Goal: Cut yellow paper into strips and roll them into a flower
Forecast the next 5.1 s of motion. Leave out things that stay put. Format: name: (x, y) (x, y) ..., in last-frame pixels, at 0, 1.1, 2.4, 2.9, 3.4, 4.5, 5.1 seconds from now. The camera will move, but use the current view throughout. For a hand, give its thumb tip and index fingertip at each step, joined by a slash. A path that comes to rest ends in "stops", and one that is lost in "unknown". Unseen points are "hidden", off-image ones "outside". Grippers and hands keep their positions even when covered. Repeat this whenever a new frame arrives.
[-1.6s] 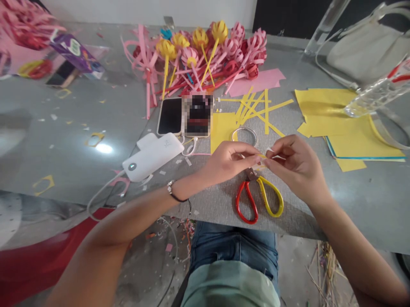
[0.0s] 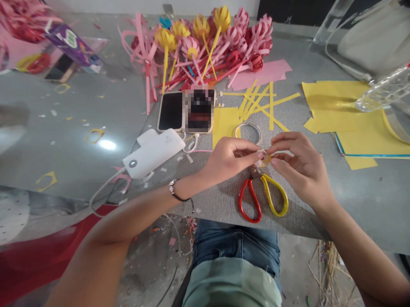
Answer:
small yellow paper piece with white tape: (265, 159) (264, 161) (257, 154) (256, 164) (269, 151) (263, 151) (263, 151)
left hand: (272, 155)/(267, 158) (268, 155)/(265, 161) (267, 157)/(262, 160) (263, 173)/(256, 174) (272, 157)/(265, 161) (264, 159)/(259, 169) (267, 162)/(259, 166)
right hand: (270, 158)/(266, 155) (268, 160)/(278, 149) (277, 161)/(279, 158) (262, 172)/(276, 163) (273, 157)/(297, 143) (267, 162)/(269, 164) (267, 160)/(268, 162)

